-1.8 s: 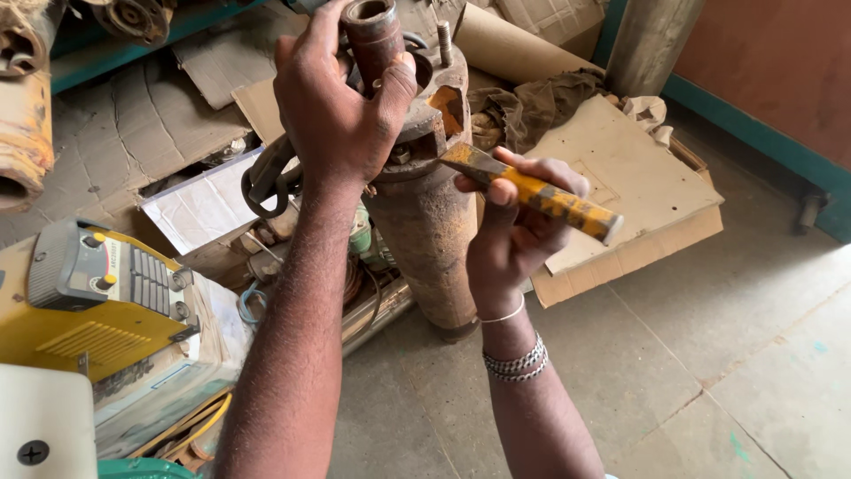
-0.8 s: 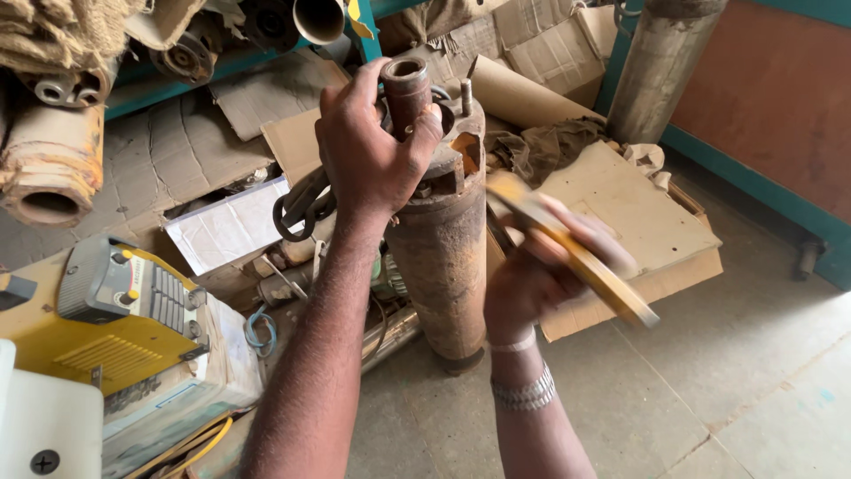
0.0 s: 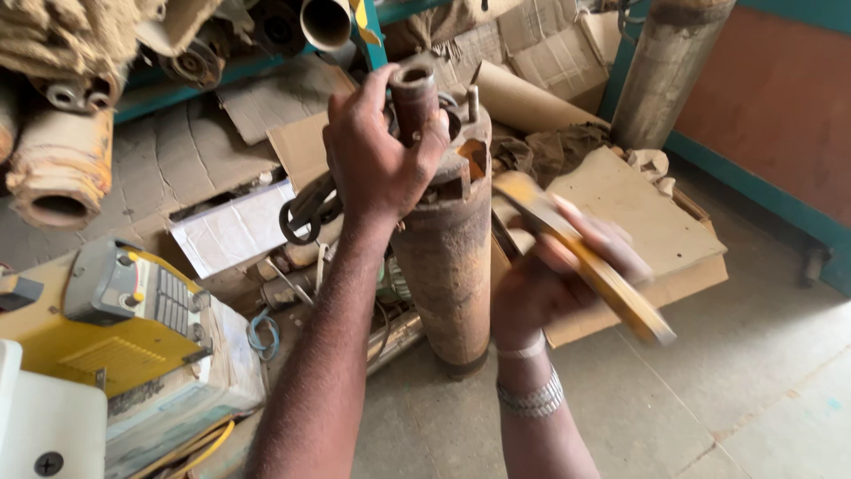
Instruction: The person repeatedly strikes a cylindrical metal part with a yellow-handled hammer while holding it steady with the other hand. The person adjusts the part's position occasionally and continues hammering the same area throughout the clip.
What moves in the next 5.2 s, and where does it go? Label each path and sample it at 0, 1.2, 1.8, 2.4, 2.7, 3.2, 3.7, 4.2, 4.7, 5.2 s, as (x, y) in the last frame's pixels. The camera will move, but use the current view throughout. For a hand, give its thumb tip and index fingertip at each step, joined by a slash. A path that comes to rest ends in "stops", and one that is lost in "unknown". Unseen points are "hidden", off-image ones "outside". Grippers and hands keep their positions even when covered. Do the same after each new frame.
yellow metal chisel: (585, 258) (562, 224) (602, 245) (605, 247) (596, 230) (608, 236) (594, 227) (578, 201) (561, 198) (545, 205)
right hand: (557, 238)/(580, 225) (525, 224)/(554, 207) (551, 224)/(577, 208) (574, 245)/(601, 224) (565, 208)/(595, 188) (552, 219)/(578, 199) (542, 198)/(563, 184) (539, 192)/(555, 181) (518, 192)/(542, 172) (509, 193)/(537, 191)

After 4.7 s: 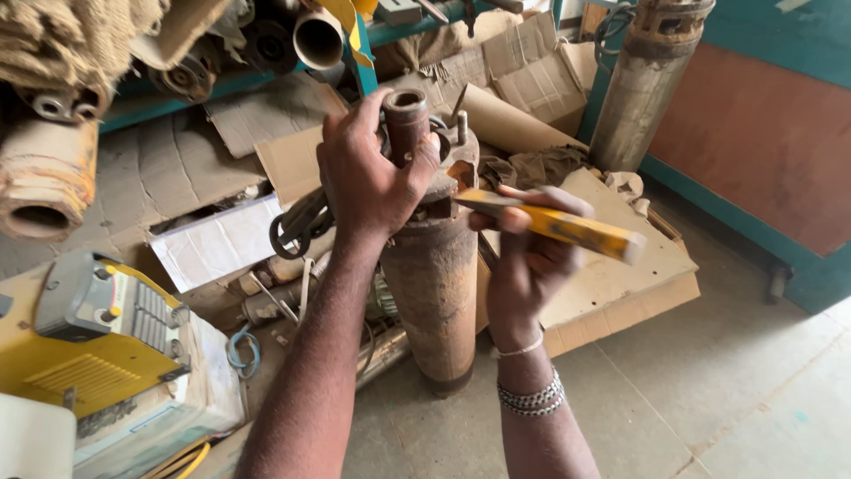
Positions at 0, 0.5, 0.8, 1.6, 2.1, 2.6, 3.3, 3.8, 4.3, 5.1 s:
yellow metal chisel: (549, 222) (534, 228) (538, 237) (540, 261) (552, 254) (560, 248) (541, 333) (534, 310) (521, 316) (569, 301)
rusty cylindrical pump motor with shaft and studs: (431, 266) (430, 264) (430, 263) (430, 266) (431, 266) (427, 269) (454, 257) (415, 270) (422, 263) (411, 263)
left hand: (433, 134)/(401, 93) (431, 140)/(400, 97) (432, 137)/(400, 90) (429, 137)/(399, 89) (432, 140)/(402, 91) (436, 134)/(401, 90) (518, 133)/(492, 84) (431, 136)/(354, 90) (408, 265)/(369, 101) (299, 157)/(298, 108)
right hand: (510, 216)/(532, 198) (501, 217)/(527, 215) (496, 223)/(528, 215) (493, 233)/(527, 229) (501, 227)/(534, 217) (513, 227)/(539, 222) (513, 326)/(515, 315) (527, 312)/(515, 298) (501, 328)/(500, 301) (547, 311)/(545, 283)

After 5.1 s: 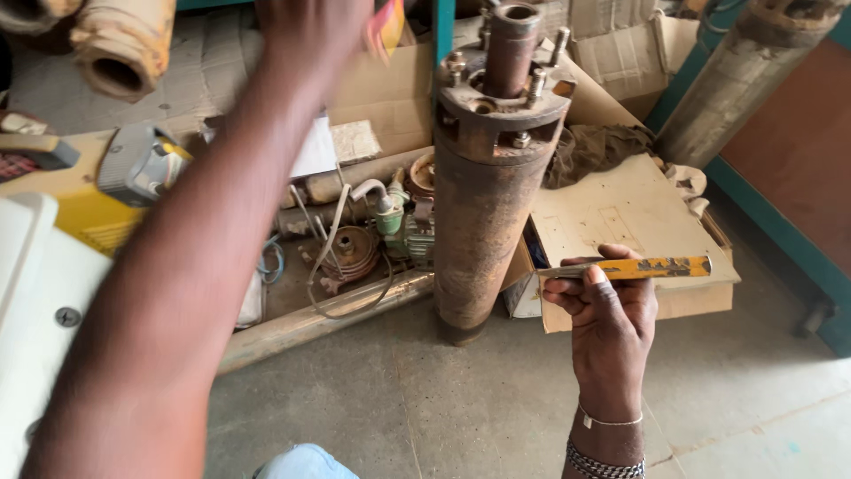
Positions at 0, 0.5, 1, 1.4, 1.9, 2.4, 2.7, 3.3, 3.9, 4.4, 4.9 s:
yellow metal chisel: (628, 269) (634, 262) (608, 261) (595, 253) (632, 199) (615, 192) (599, 194) (564, 171) (570, 173) (585, 159) (581, 158)
rusty cylindrical pump motor with shaft and studs: (484, 197) (488, 195) (481, 192) (491, 185) (510, 178) (494, 184) (484, 183) (469, 175) (473, 174) (467, 176) (461, 176)
left hand: (401, 73)/(416, 22) (457, 25)/(454, 2) (477, 9)/(472, 16) (485, 31)/(493, 7) (474, 33)/(487, 33) (473, 42)/(483, 43) (472, 38)/(482, 42) (468, 33)/(479, 41) (467, 40)/(475, 45) stops
right hand: (603, 273)/(607, 248) (604, 266)/(612, 244) (574, 255)/(582, 250) (596, 247)/(598, 232) (610, 189)/(634, 179) (582, 163)/(596, 163) (581, 179)/(603, 171) (554, 157)/(581, 157) (548, 165)/(574, 164) (560, 136)/(598, 148) (543, 149)/(563, 158)

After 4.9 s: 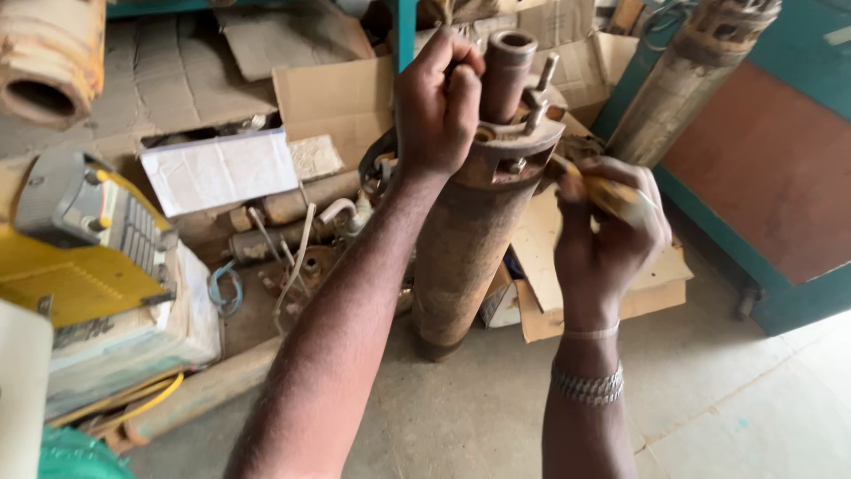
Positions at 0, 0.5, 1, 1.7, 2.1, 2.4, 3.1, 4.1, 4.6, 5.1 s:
yellow metal chisel: (601, 193) (605, 222) (596, 210) (638, 114) (668, 124) (634, 116) (630, 132) (647, 148) (644, 160) (646, 168)
right hand: (561, 184)/(580, 191) (588, 202)/(610, 199) (579, 193)/(603, 194) (631, 105)/(625, 120) (685, 101)/(667, 114) (628, 102)/(617, 118) (633, 114)/(614, 147) (654, 137)/(634, 163) (631, 150)/(609, 167) (646, 150)/(614, 167)

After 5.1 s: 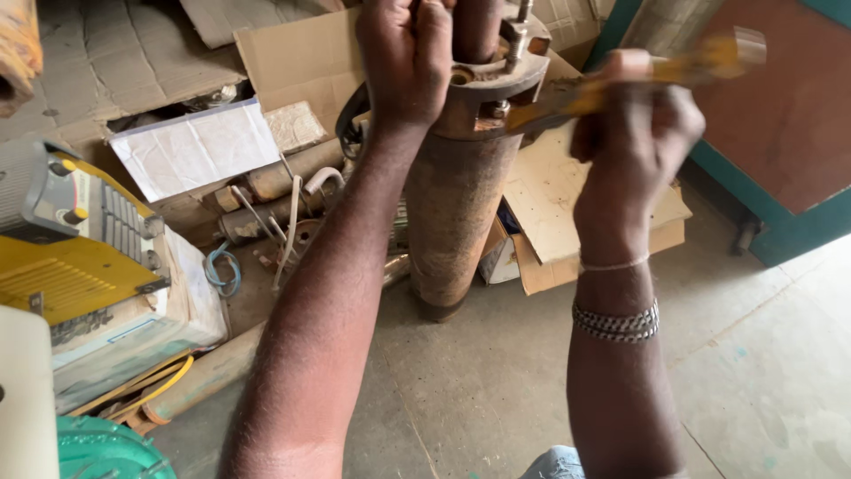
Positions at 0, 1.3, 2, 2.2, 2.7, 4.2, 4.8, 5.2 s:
yellow metal chisel: (630, 85) (626, 70) (675, 74) (701, 71) (671, 70) (642, 181) (586, 170) (588, 189)
rusty cylindrical pump motor with shaft and studs: (460, 166) (461, 164) (464, 162) (464, 163) (463, 158) (504, 159) (504, 158) (497, 153)
left hand: outside/(436, 16) (433, 7)/(434, 39) outside/(434, 27) outside/(434, 26) outside/(427, 23) outside stops
right hand: (629, 64)/(596, 89) (611, 67)/(603, 86) (630, 59)/(605, 82) (654, 41)/(622, 63) (622, 54)/(585, 80) (622, 158)/(609, 142) (578, 157)/(576, 141) (567, 157)/(570, 139)

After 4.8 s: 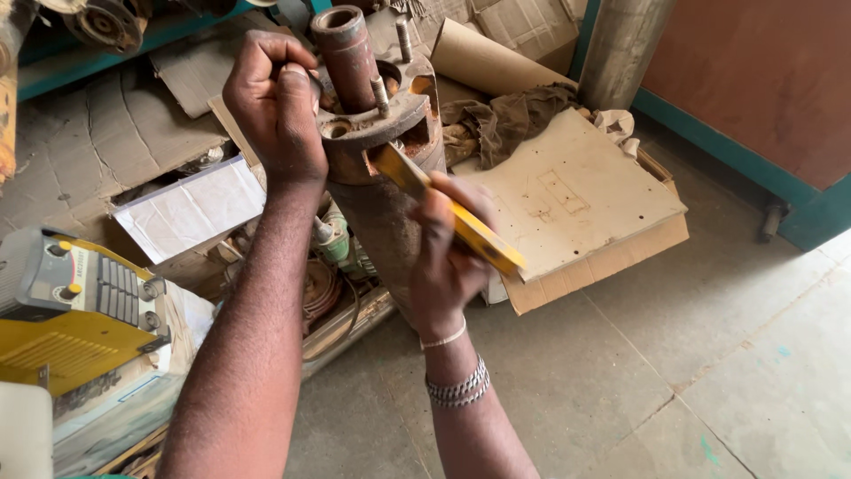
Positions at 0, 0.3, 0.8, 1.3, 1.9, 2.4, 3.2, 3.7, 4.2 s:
yellow metal chisel: (449, 213) (442, 235) (464, 242) (471, 234) (436, 207) (423, 215) (425, 211) (420, 199) (427, 196)
rusty cylindrical pump motor with shaft and studs: (392, 206) (384, 203) (388, 204) (387, 207) (381, 209) (363, 218) (331, 223) stops
left hand: (292, 66)/(305, 68) (291, 68)/(304, 69) (290, 67)/(304, 67) (293, 67)/(305, 71) (293, 72)/(307, 73) (286, 76)/(302, 81) (270, 74)/(283, 78) stops
right hand: (435, 204)/(437, 187) (412, 210)/(416, 190) (431, 207)/(430, 196) (437, 203)/(429, 180) (418, 196)/(421, 176) (401, 209)/(408, 185) (371, 202)/(390, 179) (382, 193)/(384, 169) (391, 182)/(393, 163)

